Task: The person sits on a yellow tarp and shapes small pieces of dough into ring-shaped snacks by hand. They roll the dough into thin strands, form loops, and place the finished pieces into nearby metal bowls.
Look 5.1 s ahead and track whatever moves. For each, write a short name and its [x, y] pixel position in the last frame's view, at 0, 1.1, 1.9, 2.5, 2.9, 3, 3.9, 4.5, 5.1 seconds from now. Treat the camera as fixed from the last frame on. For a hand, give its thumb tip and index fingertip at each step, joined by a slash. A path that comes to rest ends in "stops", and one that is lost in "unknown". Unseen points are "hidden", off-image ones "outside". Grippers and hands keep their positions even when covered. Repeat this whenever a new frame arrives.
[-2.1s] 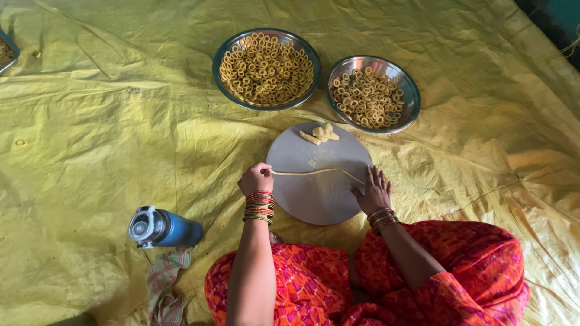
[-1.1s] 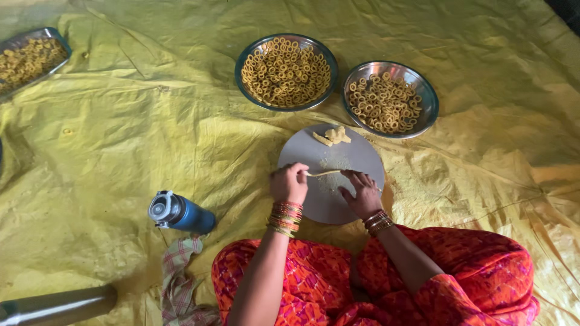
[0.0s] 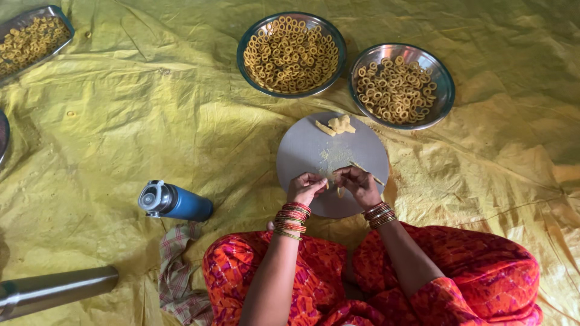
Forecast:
left hand: [325, 179]/[323, 180] [326, 183]/[325, 179] [319, 175]/[318, 169] [319, 184]/[319, 176] [323, 184]/[321, 177] [322, 184]/[320, 177] [323, 182]/[322, 175] [318, 179]/[318, 177] [315, 178]/[314, 176]
right hand: [342, 180]/[337, 173] [342, 175]/[336, 170] [333, 183]/[333, 174] [328, 187]/[325, 181] [331, 184]/[329, 178] [336, 181]/[332, 173] [338, 179]/[329, 172] [376, 158]/[356, 159] [333, 190]/[331, 178]

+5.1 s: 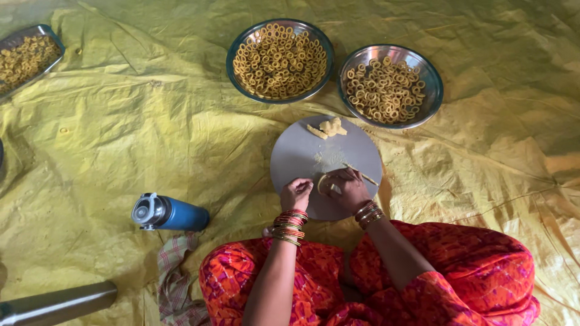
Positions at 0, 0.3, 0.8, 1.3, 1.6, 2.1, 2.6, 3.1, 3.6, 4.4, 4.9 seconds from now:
thin dough strand: [324, 183] [323, 182] [334, 181] [334, 181] [333, 181] [325, 182] [327, 183] [328, 182] [337, 181] [325, 183] [326, 180]
left hand: [311, 183]/[311, 181] [310, 191]/[315, 181] [328, 194]/[330, 187] [327, 192]/[326, 186] [329, 194]/[328, 186] [316, 177]/[317, 173] [323, 185]/[322, 176] [324, 186]/[325, 176] [317, 179]/[321, 173] stops
right hand: [330, 193]/[328, 182] [330, 198]/[325, 193] [346, 180]/[340, 176] [349, 174]/[348, 169] [350, 174]/[347, 168] [335, 189]/[333, 181] [332, 189]/[330, 181] [331, 186]/[329, 180] [341, 182]/[339, 173] [332, 183]/[327, 183] [334, 183]/[330, 178]

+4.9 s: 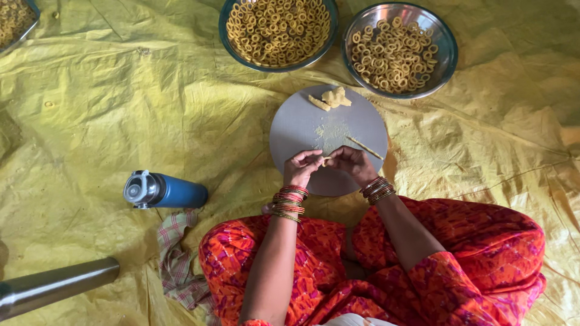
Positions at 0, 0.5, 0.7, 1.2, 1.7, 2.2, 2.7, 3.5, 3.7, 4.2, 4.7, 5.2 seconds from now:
thin dough strand: [326, 159] [326, 159] [325, 159] [325, 162] [326, 163] [330, 165] [330, 168] hidden hidden hidden [340, 155] [320, 170]
left hand: [321, 160]/[320, 151] [320, 158]/[321, 152] [319, 156]/[320, 151] [323, 157]/[324, 160] [323, 164]/[323, 157] [322, 158]/[317, 152] [304, 146]/[296, 135] [282, 152]/[275, 140] [284, 153]/[271, 139] [281, 150]/[269, 138] [288, 152]/[279, 141] [285, 149]/[277, 137]
right hand: [335, 162]/[331, 157] [340, 158]/[333, 152] [336, 160]/[333, 155] [335, 164]/[332, 159] [340, 162]/[333, 152] [350, 163]/[345, 158] [348, 111]/[351, 97] [344, 140]/[352, 122] [336, 136]/[343, 125] [352, 137]/[353, 136] [355, 157]/[356, 145] [328, 192]/[341, 162]

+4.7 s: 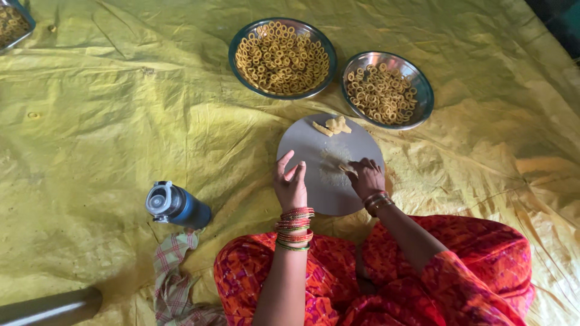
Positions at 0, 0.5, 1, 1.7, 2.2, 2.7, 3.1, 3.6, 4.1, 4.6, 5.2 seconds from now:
thin dough strand: [347, 168] [329, 181] hidden hidden hidden hidden hidden hidden hidden [326, 159] hidden
right hand: [348, 174]/[348, 163] [324, 207]/[336, 178] [313, 173]/[327, 142] [311, 176]/[329, 148] [314, 166]/[328, 142] [316, 166]/[331, 143] [312, 202]/[319, 174] [306, 209]/[320, 178] [313, 186]/[335, 162] [318, 172]/[344, 149] [306, 178]/[319, 150]

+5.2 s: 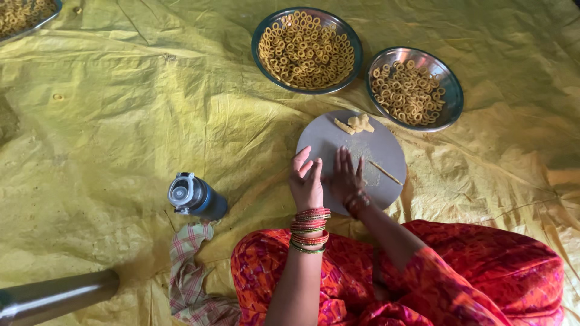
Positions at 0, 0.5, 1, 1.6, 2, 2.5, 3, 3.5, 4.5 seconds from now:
thin dough strand: hidden hidden hidden hidden hidden [335, 187] [355, 184] [361, 183] [352, 178]
left hand: [319, 161]/[309, 149] [325, 160]/[316, 150] [323, 161]/[315, 150] [324, 161]/[317, 151] [324, 160]/[317, 150] [326, 160]/[322, 151] [341, 187]/[346, 183] [341, 192]/[345, 185] [344, 178]/[345, 166]
right hand: [323, 177]/[339, 149] [326, 184]/[330, 156] [321, 198]/[326, 170] [325, 197]/[335, 169] [328, 188]/[343, 160] [349, 197]/[348, 183] [366, 183]/[361, 179] [369, 175]/[365, 176] [357, 185]/[356, 177]

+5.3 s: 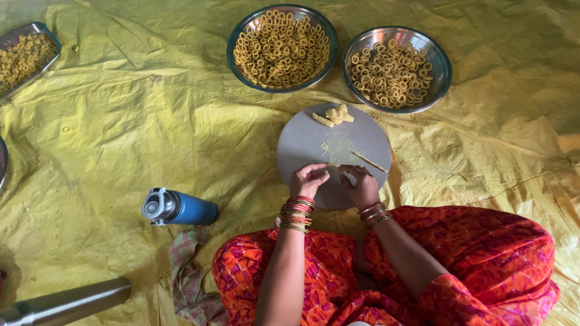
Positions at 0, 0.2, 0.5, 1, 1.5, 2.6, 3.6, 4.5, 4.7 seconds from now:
short dough strand: [369, 161] [369, 161] [369, 161] [369, 161] [360, 161] [326, 158] [323, 153] [327, 151] [328, 150]
left hand: [328, 176]/[325, 166] [326, 175]/[324, 167] [326, 176]/[327, 165] [320, 172]/[318, 163] [309, 162]/[308, 157] [292, 156]/[289, 146] [292, 157]/[291, 148] [295, 156]/[295, 148] [300, 156]/[300, 150]
right hand: [343, 177]/[341, 166] [345, 176]/[341, 165] [336, 176]/[330, 171] [365, 134]/[364, 138] [364, 163]/[364, 160] [328, 158]/[342, 132] [323, 170]/[338, 143] [316, 203]/[328, 175] [329, 171]/[344, 144]

